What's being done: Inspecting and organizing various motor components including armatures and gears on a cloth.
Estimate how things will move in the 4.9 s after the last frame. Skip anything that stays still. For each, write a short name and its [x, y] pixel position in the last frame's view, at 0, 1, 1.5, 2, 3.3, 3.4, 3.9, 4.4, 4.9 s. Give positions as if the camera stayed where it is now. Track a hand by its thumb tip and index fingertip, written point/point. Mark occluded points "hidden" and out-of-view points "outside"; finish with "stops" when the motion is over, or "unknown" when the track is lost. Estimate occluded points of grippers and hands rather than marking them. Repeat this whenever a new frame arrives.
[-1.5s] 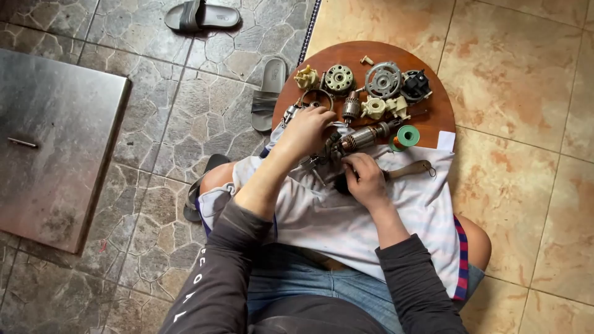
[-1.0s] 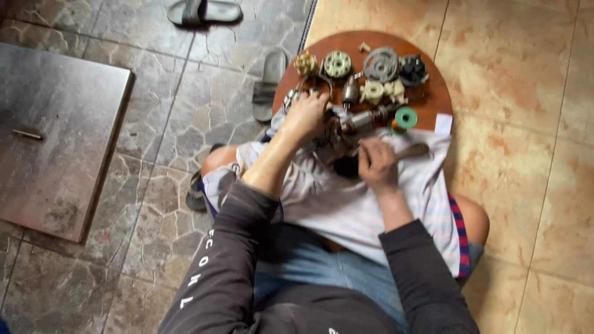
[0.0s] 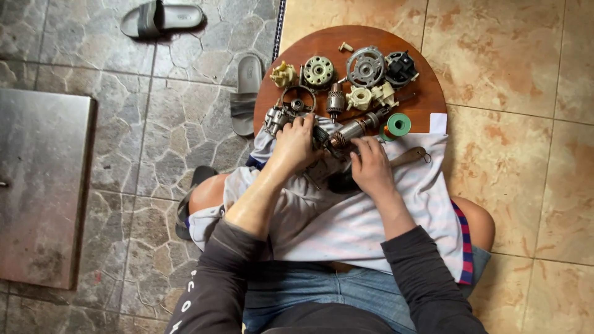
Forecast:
short metal motor armature: [335, 100] [335, 100] [335, 100] [335, 100] [368, 114] [364, 130] [336, 133] [331, 129] [328, 129]
wooden brush with black bristles: [376, 170] [376, 170] [376, 170] [376, 170] [376, 170] [376, 170] [376, 170] [377, 177] [400, 170]
metal motor with cream gearbox and black capacitor: [314, 139] [315, 128] [307, 124] [309, 123] [319, 132] [324, 130] [313, 123] stops
left hand: [322, 156]/[310, 116] [312, 135]/[308, 94] [308, 120]/[289, 92] [314, 128]/[292, 99] [324, 135]/[304, 109] [329, 135]/[310, 104] [351, 145]/[341, 131] [344, 140]/[339, 118] [313, 105]/[338, 130]
right hand: [353, 152]/[353, 140] [354, 156]/[351, 145] [359, 155]/[360, 151] [357, 139]/[344, 125] [372, 120]/[371, 119] [369, 135]/[370, 130] [362, 159]/[361, 147] [381, 188]/[380, 165] [414, 191]/[411, 159]

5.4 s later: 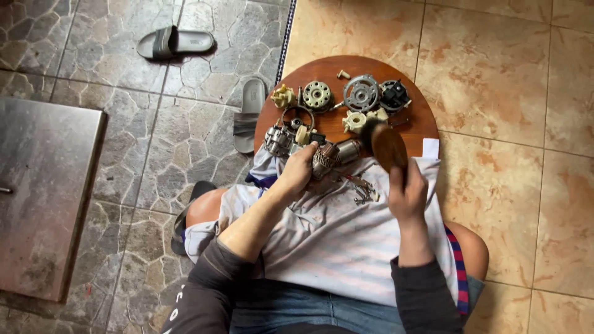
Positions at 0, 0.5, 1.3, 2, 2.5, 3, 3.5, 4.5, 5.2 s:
short metal motor armature: [325, 159] [327, 174] [329, 167] [332, 167] [334, 177] [330, 168] [320, 158] [308, 149] [307, 146]
wooden brush with black bristles: [391, 154] [363, 173] [401, 166] [369, 170] [370, 182] [392, 173] [453, 160] [383, 177] [386, 190]
left hand: [317, 140]/[323, 153] [330, 158]/[332, 164] [345, 184]/[338, 164] [326, 174]/[327, 153] [329, 190]/[330, 167] [339, 186]/[339, 172] [336, 180]/[338, 161] [327, 155]/[316, 147] [319, 151]/[312, 146]
right hand: [398, 170]/[397, 170] [364, 180]/[363, 166] [418, 173]/[393, 163] [396, 181]/[383, 180] [374, 188]/[376, 179] [391, 177]/[389, 171] [468, 166]/[433, 178] [379, 178]/[396, 172] [350, 183]/[350, 178]

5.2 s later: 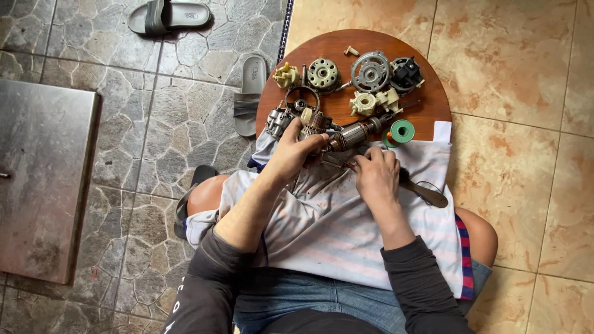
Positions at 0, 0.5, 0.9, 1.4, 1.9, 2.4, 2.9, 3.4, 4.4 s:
short metal motor armature: [313, 130] [315, 129] [315, 128] [334, 153] [333, 147] [353, 137] [352, 90] [376, 82] [403, 85]
thin metal rod: hidden hidden [361, 155] [366, 157] [387, 138] [376, 102] [400, 47] [422, 46] [454, 58]
left hand: [326, 135]/[318, 130] [329, 133]/[322, 128] [327, 130]/[325, 128] [350, 177]/[348, 156] [348, 165]/[345, 146] [353, 168]/[344, 119] [369, 222]/[370, 222] [377, 229]/[371, 226] [381, 217]/[380, 225]
right hand: [357, 168]/[357, 162] [349, 170]/[352, 169] [388, 180]/[382, 174] [373, 160]/[373, 175] [400, 148]/[387, 168] [349, 134]/[354, 136] [370, 82]/[350, 91] [374, 70]/[371, 84] [421, 76]/[407, 87]

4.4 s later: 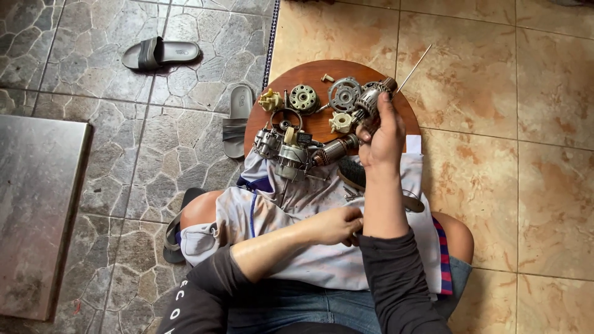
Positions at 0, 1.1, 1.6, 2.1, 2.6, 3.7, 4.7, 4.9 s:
short metal motor armature: [370, 100] [334, 121] [350, 110] [324, 132] [347, 169] [368, 164] [354, 168] [357, 168]
thin metal rod: [408, 76] [366, 88] [386, 84] [361, 80] [383, 122] [408, 134] [390, 133] [393, 134]
white striped cloth with blue and red trim: [316, 243] [316, 243] [316, 243] [316, 243] [316, 243] [316, 243] [315, 229] [315, 229]
left hand: [365, 221]/[365, 229] [372, 291]/[389, 281] [357, 234]/[364, 235] [356, 209]/[355, 209] [358, 125]/[359, 107] [337, 130]/[344, 129] [192, 205]/[205, 201] [183, 216]/[191, 215]
right hand: [384, 91]/[374, 102] [330, 115]/[334, 124] [363, 104]/[351, 112] [338, 123]/[327, 125] [349, 166]/[349, 154] [376, 160]/[373, 163] [362, 168]/[361, 169] [363, 168]/[362, 170]

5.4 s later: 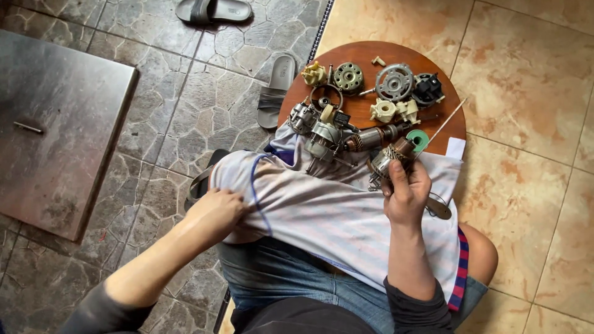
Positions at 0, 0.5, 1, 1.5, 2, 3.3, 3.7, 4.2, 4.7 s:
short metal motor armature: [389, 160] [387, 162] [390, 154] [378, 138] [383, 148] [347, 111] [364, 128] [364, 136] [368, 138]
green spool of copper wire: [416, 142] [416, 142] [416, 142] [416, 142] [416, 142] [416, 142] [416, 142] [416, 141] [401, 150]
thin metal rod: [444, 125] [436, 126] [439, 125] [409, 143] [406, 149] [374, 161] [363, 171] stops
left hand: [237, 215]/[238, 216] [374, 161]/[375, 154] [375, 108]/[390, 128] [392, 161]/[382, 133] [399, 163]/[398, 140] [366, 123]/[357, 107] [385, 148]/[373, 130] [379, 153]/[373, 137] [394, 163]/[384, 146]
right hand: [396, 159]/[394, 161] [390, 163]/[388, 163] [388, 158]/[389, 161] [420, 158]/[409, 139] [408, 152]/[406, 165] [392, 181]/[385, 178] [424, 146]/[428, 123] [411, 147]/[430, 125] [395, 166]/[422, 148]

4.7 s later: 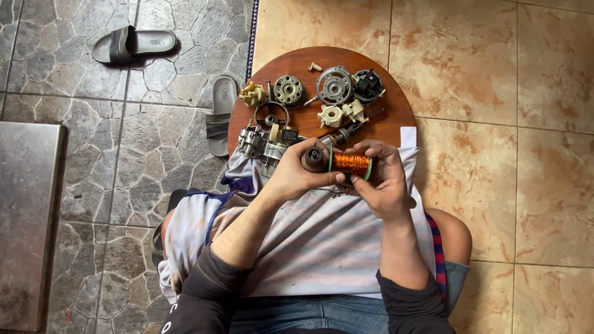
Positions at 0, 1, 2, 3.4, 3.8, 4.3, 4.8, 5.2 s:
short metal motor armature: [314, 159] [323, 176] [325, 189] [276, 141] [288, 156] [320, 182] [331, 182] [326, 171]
green spool of copper wire: [350, 162] [348, 160] [352, 173] [312, 138] [313, 142] [349, 206] [353, 191] [355, 182]
left hand: [345, 179]/[331, 163] [337, 182]/[331, 168] [332, 184]/[333, 181] [307, 152]/[296, 142] [303, 152]/[306, 139] [341, 218]/[341, 196] [335, 201]/[339, 183] [344, 193]/[338, 177]
right hand: [349, 179]/[369, 156] [373, 167]/[373, 156] [369, 172]/[368, 164] [380, 168]/[383, 174] [369, 161]/[375, 169] [420, 143]/[414, 156] [428, 147]/[416, 152] [396, 156]/[399, 147]

